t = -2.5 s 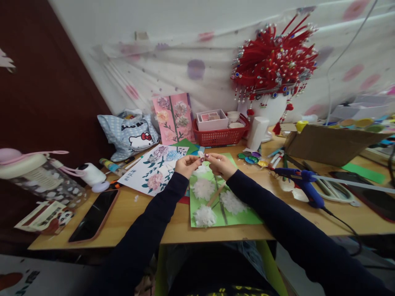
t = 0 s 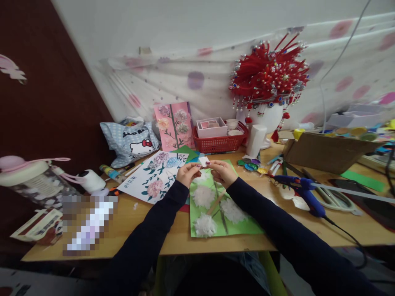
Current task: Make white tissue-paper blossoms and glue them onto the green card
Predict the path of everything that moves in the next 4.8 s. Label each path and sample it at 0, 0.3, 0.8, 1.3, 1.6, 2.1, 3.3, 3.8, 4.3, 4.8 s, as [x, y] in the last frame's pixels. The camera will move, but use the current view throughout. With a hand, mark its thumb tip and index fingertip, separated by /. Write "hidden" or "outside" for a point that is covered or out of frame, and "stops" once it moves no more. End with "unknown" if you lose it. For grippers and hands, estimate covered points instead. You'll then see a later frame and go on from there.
wooden craft stick: [215, 204] [215, 204] [215, 204] [215, 204] [215, 204] [215, 204] [215, 204] [215, 204] [215, 204] [222, 195]
small white tissue-paper piece: [204, 162] [203, 162] [203, 163] [201, 163] [199, 169] [202, 168] hidden hidden hidden hidden
left hand: [201, 166]/[199, 167] [202, 168]/[200, 168] [203, 168]/[200, 167] [202, 166]/[198, 167] [203, 167]/[199, 169] [200, 169]/[197, 169] [213, 178]/[211, 179] [168, 172]/[170, 166] [179, 171]/[180, 170] [222, 194]/[219, 196]
right hand: [206, 163]/[206, 167] [206, 163]/[206, 168] [206, 163]/[206, 168] [204, 164]/[206, 166] [199, 171]/[200, 168] [204, 165]/[205, 168] [210, 154]/[195, 167] [273, 200]/[293, 216] unknown

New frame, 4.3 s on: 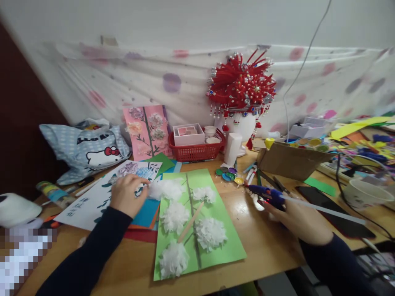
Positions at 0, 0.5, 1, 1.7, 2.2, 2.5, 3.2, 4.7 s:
blue hot glue gun: [274, 200] [273, 202] [278, 206] [238, 201] [234, 190] [229, 194] [224, 195] [225, 196]
wooden craft stick: [190, 223] [197, 212] [198, 209] [149, 238] [144, 254] stops
left hand: [147, 188]/[149, 185] [197, 213]/[194, 215] [195, 216]/[195, 215] [156, 219]/[151, 223] [197, 200]/[199, 191] [198, 195]/[201, 193] stops

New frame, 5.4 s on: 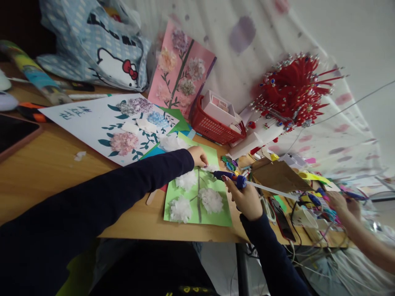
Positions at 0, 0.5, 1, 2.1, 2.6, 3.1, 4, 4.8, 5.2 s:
blue hot glue gun: [233, 179] [235, 182] [233, 180] [235, 185] [237, 187] [240, 189] [237, 187] [232, 182] [232, 182]
right hand: [225, 179]/[224, 187] [226, 182]/[226, 185] [224, 180]/[224, 184] [226, 183]/[225, 192] [227, 186]/[226, 194] [230, 188]/[227, 188] [226, 186]/[226, 198] [222, 179]/[224, 193] [221, 180]/[225, 192]

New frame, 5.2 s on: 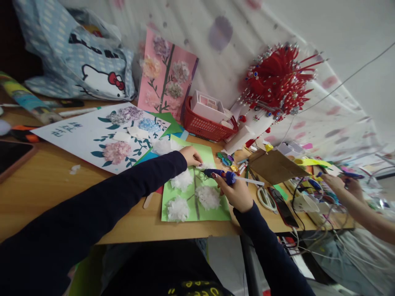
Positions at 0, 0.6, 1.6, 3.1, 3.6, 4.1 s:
blue hot glue gun: [223, 176] [226, 179] [231, 184] [261, 195] stops
wooden craft stick: [148, 200] [148, 200] [148, 200] [148, 200] [148, 200] [148, 186]
left hand: [200, 166]/[202, 164] [200, 166]/[202, 165] [201, 166]/[202, 164] [201, 164]/[202, 161] [184, 117]/[182, 115] [162, 169]/[156, 174]
right hand: [215, 176]/[220, 187] [218, 179]/[216, 182] [223, 185]/[224, 194] [255, 194]/[252, 196] unknown

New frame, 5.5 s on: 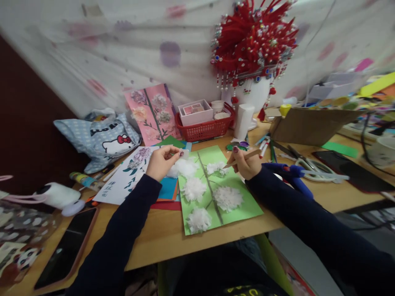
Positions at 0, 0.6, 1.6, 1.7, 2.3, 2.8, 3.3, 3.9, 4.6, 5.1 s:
wooden craft stick: [242, 159] [249, 163] [229, 165] [229, 165] [221, 163] [235, 156] [243, 157] [237, 158] stops
white tissue-paper petal: [185, 154] [221, 172] [217, 172] [216, 170] [216, 170] [216, 170] [216, 170] [216, 170] [216, 170] hidden
white tissue-paper petal: hidden hidden hidden hidden hidden hidden hidden [184, 167] [187, 163] [220, 182]
left hand: [183, 155]/[181, 154] [214, 172]/[211, 171] [210, 170]/[209, 169] [204, 169]/[205, 165] [199, 171]/[203, 166] [199, 171]/[204, 165] [169, 145]/[170, 143] [186, 167]/[182, 166] [188, 159]/[185, 158] [218, 178]/[214, 178]
right hand: [234, 148]/[229, 165] [239, 151]/[230, 168] [217, 161]/[217, 171] [216, 161]/[217, 171] [212, 158]/[212, 167] [225, 146]/[222, 163] [237, 146]/[225, 161] [235, 146]/[226, 157] [235, 147]/[230, 163] [229, 149]/[227, 163]

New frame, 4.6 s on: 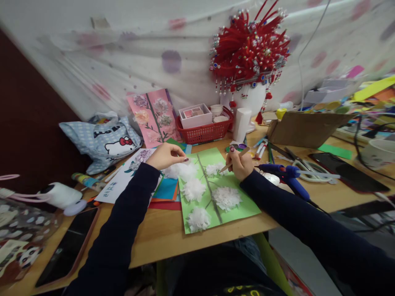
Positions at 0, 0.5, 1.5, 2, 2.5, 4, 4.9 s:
white tissue-paper petal: [187, 163] [218, 181] [221, 170] [217, 170] [217, 170] [217, 170] hidden
white tissue-paper petal: hidden hidden hidden hidden hidden [190, 168] [219, 170]
left hand: [187, 160]/[184, 159] [216, 179]/[212, 178] [218, 166]/[216, 166] [195, 170]/[201, 168] [193, 172]/[202, 170] [191, 166]/[190, 164] [216, 170]/[218, 165]
right hand: [233, 149]/[228, 164] [227, 150]/[225, 165] [226, 152]/[224, 165] [220, 156]/[223, 164] [228, 148]/[225, 162] stops

